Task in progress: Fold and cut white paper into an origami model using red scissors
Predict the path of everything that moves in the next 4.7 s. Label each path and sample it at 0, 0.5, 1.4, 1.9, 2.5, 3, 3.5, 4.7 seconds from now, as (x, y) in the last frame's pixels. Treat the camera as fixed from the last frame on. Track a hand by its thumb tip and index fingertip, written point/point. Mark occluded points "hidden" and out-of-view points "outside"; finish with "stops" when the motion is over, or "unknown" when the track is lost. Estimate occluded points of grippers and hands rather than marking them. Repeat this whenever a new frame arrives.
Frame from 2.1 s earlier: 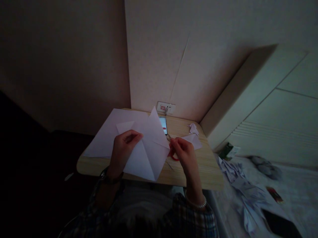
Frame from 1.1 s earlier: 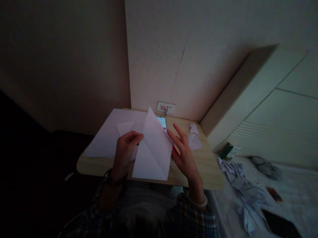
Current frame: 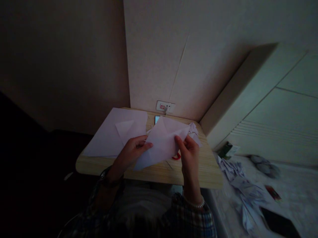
creased square white origami paper: (162, 141) (163, 141) (155, 146) (157, 144) (161, 148) (164, 157) (161, 155) (153, 140)
left hand: (154, 144)/(148, 149) (156, 141)/(150, 148) (154, 141)/(153, 145) (151, 138)/(150, 144) (156, 143)/(155, 149) (158, 149)/(155, 155) (155, 146)/(152, 152) (146, 136)/(144, 134)
right hand: (175, 137)/(173, 141) (176, 135)/(178, 132) (163, 147)/(158, 132) (168, 142)/(169, 149) (166, 140)/(167, 142) (172, 134)/(173, 138) (177, 132)/(172, 128) (168, 144)/(165, 137)

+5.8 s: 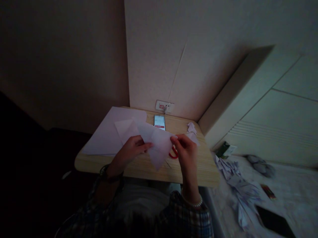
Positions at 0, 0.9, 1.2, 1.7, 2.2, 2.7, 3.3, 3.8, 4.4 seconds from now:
creased square white origami paper: (156, 143) (156, 144) (155, 144) (159, 152) (164, 149) (157, 141) (147, 135) (152, 138) (139, 133)
left hand: (155, 146)/(150, 147) (154, 142)/(149, 145) (139, 130)/(138, 129) (156, 139)/(156, 140) (151, 136)/(153, 131) (162, 137)/(163, 136) (138, 126)/(139, 130) (148, 130)/(149, 134) (134, 126)/(133, 128)
right hand: (171, 137)/(171, 140) (169, 136)/(168, 141) (169, 138)/(168, 144) (167, 144)/(162, 146) (172, 141)/(167, 143) (165, 135)/(164, 139) (175, 138)/(173, 140) (158, 135)/(155, 133) (184, 137)/(183, 136)

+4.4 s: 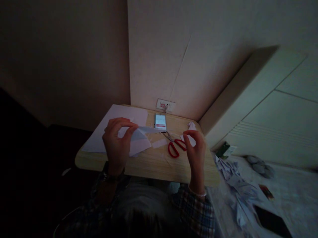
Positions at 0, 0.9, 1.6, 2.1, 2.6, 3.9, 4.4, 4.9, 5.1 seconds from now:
creased square white origami paper: (141, 132) (147, 113) (164, 121) (163, 124) (158, 123) (141, 134) (155, 140) (157, 142) (163, 141)
left hand: (135, 124)/(134, 126) (140, 126)/(138, 126) (160, 136)/(159, 137) (156, 136)/(156, 140) (151, 136)/(150, 140) (135, 123)/(135, 126) (154, 132)/(153, 132) (157, 135)/(157, 136) (151, 136)/(151, 137)
right hand: (185, 136)/(184, 136) (166, 139)/(164, 135) (161, 134)/(162, 135) (159, 136)/(160, 140) unknown

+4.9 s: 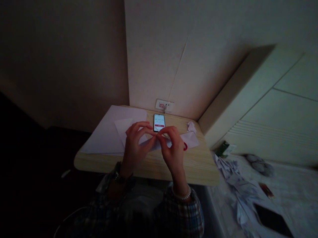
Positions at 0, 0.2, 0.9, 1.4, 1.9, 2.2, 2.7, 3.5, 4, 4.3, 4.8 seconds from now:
creased square white origami paper: (156, 142) (161, 141) (158, 138) (156, 137) (156, 138) (156, 138) (155, 139) (153, 152) (156, 143) (157, 140) (166, 137)
left hand: (155, 135)/(156, 136) (150, 136)/(150, 138) (152, 134)/(151, 134) (150, 133)/(147, 123) (152, 135)/(147, 123) (149, 135)/(148, 124) (144, 136)/(148, 126) (150, 132)/(150, 143) (149, 132)/(149, 131) (149, 131)/(148, 130) (147, 129)/(148, 129)
right hand: (160, 134)/(158, 137) (177, 133)/(175, 135) (168, 138)/(171, 129) (166, 146)/(165, 128) (165, 147)/(164, 129) (167, 147)/(168, 126) (173, 144)/(170, 130) (186, 141)/(178, 135) (183, 134)/(178, 129) (169, 139)/(171, 142) (175, 135)/(175, 136)

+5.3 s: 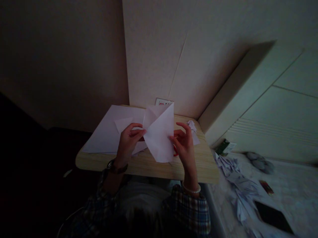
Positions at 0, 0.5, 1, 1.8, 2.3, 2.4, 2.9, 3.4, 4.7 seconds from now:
creased square white origami paper: (160, 132) (158, 137) (149, 140) (147, 143) (152, 143) (152, 141) (158, 129) (150, 124) (153, 123)
left hand: (148, 130)/(143, 128) (147, 134)/(149, 126) (147, 131)/(147, 132) (145, 130)/(145, 128) (149, 130)/(147, 132) (151, 130)/(149, 131) (157, 125)/(154, 124) (147, 118)/(144, 122) (151, 119)/(147, 122)
right hand: (171, 136)/(176, 126) (171, 136)/(169, 130) (159, 141)/(160, 135) (155, 141)/(152, 137) (164, 135)/(165, 132) (165, 133)/(165, 134) (166, 123)/(166, 122) (163, 133)/(163, 118) (167, 137)/(165, 122)

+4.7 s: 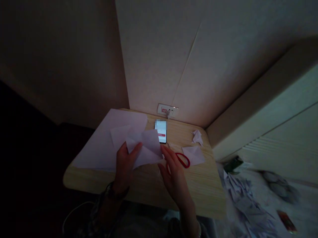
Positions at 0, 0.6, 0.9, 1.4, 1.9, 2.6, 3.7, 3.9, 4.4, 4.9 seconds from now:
creased square white origami paper: (146, 146) (144, 155) (148, 164) (148, 167) (148, 170) (147, 173) (147, 163) (147, 163) (147, 163) (143, 167)
left hand: (143, 142)/(140, 141) (142, 150)/(139, 146) (148, 158)/(144, 152) (147, 165)/(146, 154) (143, 161)/(144, 142) (143, 169)/(150, 158) (138, 161)/(141, 147) (136, 161)/(141, 147) (136, 159)/(138, 144) (137, 156)/(138, 147)
right hand: (161, 165)/(161, 146) (162, 173)/(155, 167) (161, 171)/(159, 165) (165, 174)/(152, 166) (161, 174)/(152, 168) (157, 175)/(151, 172) (160, 170)/(159, 159) (162, 170)/(163, 159) (165, 168)/(164, 158) (159, 171)/(164, 154)

